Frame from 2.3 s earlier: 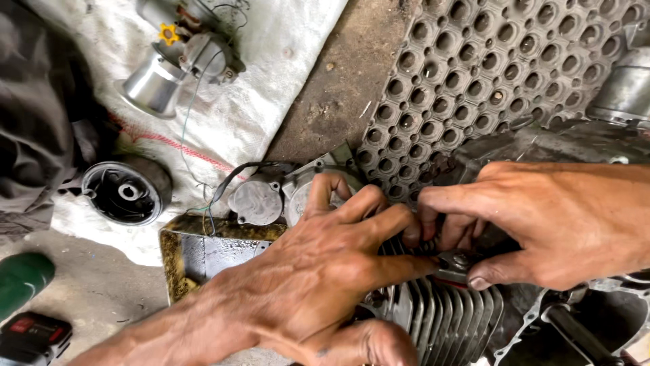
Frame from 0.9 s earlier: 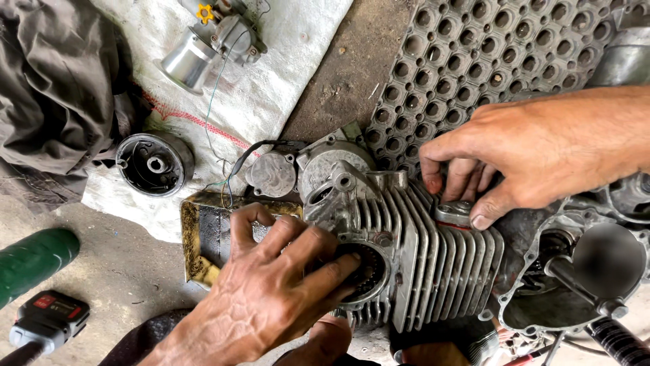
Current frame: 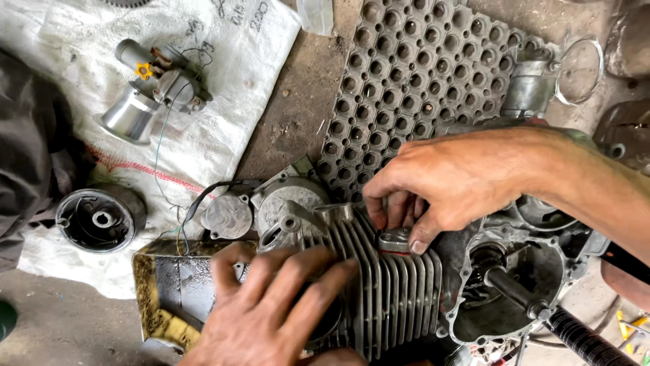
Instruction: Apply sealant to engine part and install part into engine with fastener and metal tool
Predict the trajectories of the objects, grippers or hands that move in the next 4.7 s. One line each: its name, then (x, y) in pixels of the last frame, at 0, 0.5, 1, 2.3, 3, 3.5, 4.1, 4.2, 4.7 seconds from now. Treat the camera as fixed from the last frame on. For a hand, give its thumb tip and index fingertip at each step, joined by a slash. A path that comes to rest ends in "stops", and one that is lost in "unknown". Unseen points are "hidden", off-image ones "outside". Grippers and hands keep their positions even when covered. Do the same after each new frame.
silver metal chain tensioner with red sealant: (394, 241) (403, 239) hidden (333, 221) (424, 229) (421, 252) (394, 248) stops
small metal bolt: hidden hidden hidden (570, 186) (523, 202) (439, 232) (394, 237) (398, 238) hidden
left hand: (367, 353)/(347, 258) (414, 345)/(387, 227) (403, 347)/(402, 229) (326, 218)/(336, 201) (404, 299)/(422, 218) outside/(415, 231) (369, 241)/(378, 246) (376, 241)/(389, 244) (395, 252)/(402, 227)
right hand: (415, 256)/(389, 235) (415, 256)/(378, 228) (423, 254)/(383, 225) (569, 192)/(570, 185) (610, 201)/(595, 185) (463, 247)/(437, 227) (404, 238)/(406, 226) (408, 234)/(410, 223) (409, 236)/(411, 220)

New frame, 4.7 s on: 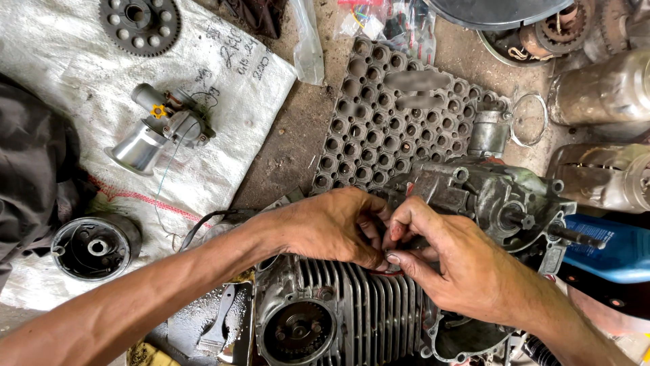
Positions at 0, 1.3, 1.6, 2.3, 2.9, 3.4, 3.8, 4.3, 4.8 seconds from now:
silver metal chain tensioner with red sealant: (387, 267) (379, 266) (376, 262) (371, 262) (372, 262) (368, 265) (374, 267) stops
small metal bolt: hidden (376, 256) (370, 251) hidden hidden hidden hidden hidden (365, 263)
left hand: (383, 269)/(389, 248) (367, 260)/(384, 230) (362, 256)/(380, 233) (353, 253)/(377, 223) (355, 256)/(377, 220) (358, 260)/(392, 219) (359, 262)/(390, 226) (359, 263)/(393, 219) (355, 263)/(382, 237)
right hand: (395, 255)/(396, 241) (379, 250)/(373, 221) (376, 246)/(371, 216) (368, 250)/(363, 247) (370, 248)/(361, 245) (366, 252)/(360, 250) (369, 256)/(362, 255) (367, 255)/(357, 253) (370, 264)/(361, 264)

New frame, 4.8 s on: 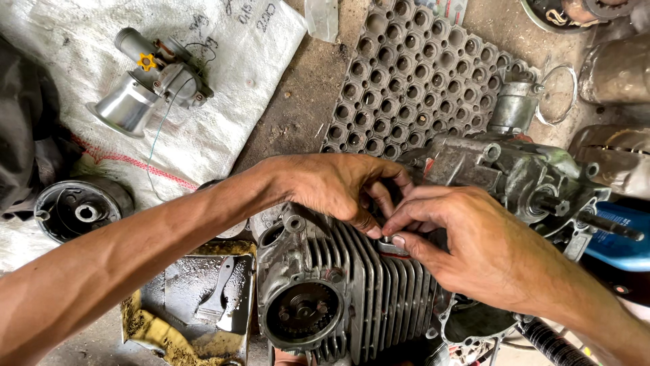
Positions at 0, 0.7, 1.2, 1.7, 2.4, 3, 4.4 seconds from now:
silver metal chain tensioner with red sealant: (392, 247) (398, 250) (401, 250) (407, 251) (396, 247) (401, 235) (427, 245)
small metal bolt: (386, 239) hidden hidden (407, 240) hidden hidden hidden
L-shaped metal hex key: hidden hidden hidden hidden hidden (518, 264) (425, 221)
left hand: (374, 237)/(404, 210) (370, 229)/(377, 243) (387, 240)/(376, 242) (390, 246)/(385, 244) (375, 243)/(367, 243) (377, 231)/(375, 230) (395, 246)/(388, 242)
right hand: (392, 240)/(381, 240) (406, 243)/(387, 242) (416, 243)/(399, 223) (421, 248)/(402, 223) (589, 284)/(587, 294) (513, 273)/(517, 271) (425, 226)/(413, 215)

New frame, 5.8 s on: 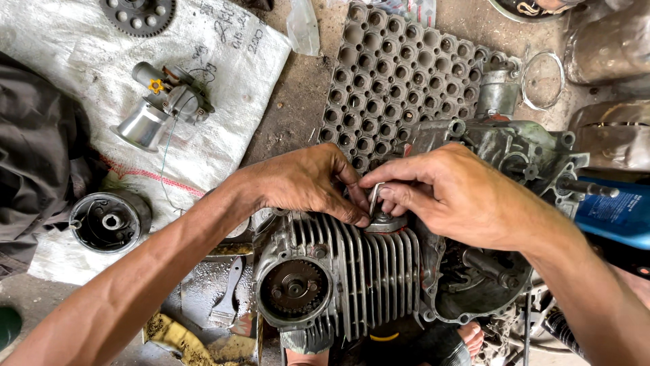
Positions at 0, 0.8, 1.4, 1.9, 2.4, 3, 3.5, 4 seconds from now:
L-shaped metal hex key: (374, 198) (367, 194) (360, 192) (363, 209) (364, 210) (365, 204) (360, 201) (360, 209)
left hand: (363, 226)/(369, 217) (360, 225)/(363, 218) (358, 216)/(352, 218) (366, 200)/(367, 179) (366, 197)/(374, 187) (363, 194)/(363, 190) (351, 198)/(361, 196) (338, 189)/(359, 200)
right hand: (385, 197)/(359, 186) (367, 195)/(366, 170) (395, 216)/(358, 166) (402, 214)/(359, 167) (400, 219)/(363, 170) (404, 220)/(362, 178) (407, 228)/(371, 196) (429, 234)/(386, 218)

